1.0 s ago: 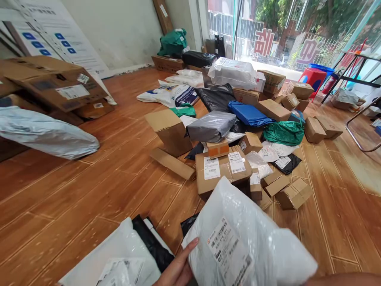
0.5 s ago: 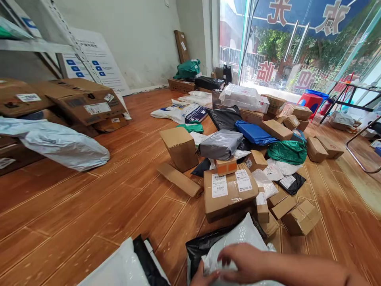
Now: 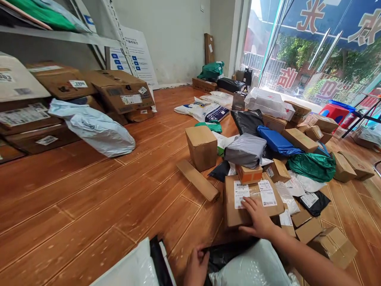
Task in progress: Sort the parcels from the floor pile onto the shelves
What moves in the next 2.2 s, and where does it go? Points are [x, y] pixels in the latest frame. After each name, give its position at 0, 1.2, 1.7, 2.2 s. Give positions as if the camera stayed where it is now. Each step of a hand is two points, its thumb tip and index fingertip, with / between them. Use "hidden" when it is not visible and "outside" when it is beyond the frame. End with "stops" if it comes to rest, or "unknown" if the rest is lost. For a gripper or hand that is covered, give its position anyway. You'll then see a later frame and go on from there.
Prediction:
dark grey plastic mailer: [220, 171] hidden [208, 158] [245, 238]
right hand: [239, 231]/[237, 208] [244, 221]/[243, 204] [247, 217]/[245, 204] [267, 229]/[259, 221]

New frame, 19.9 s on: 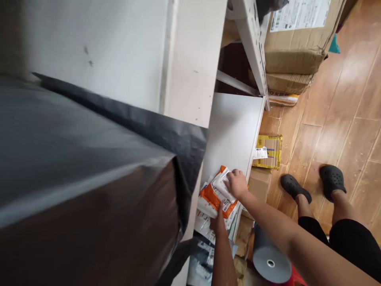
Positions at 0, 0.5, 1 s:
orange and white parcel: [218, 193] [216, 204] [212, 204]
right hand: [227, 183]/[226, 174] [220, 206]/[218, 184] [220, 214]/[217, 189]

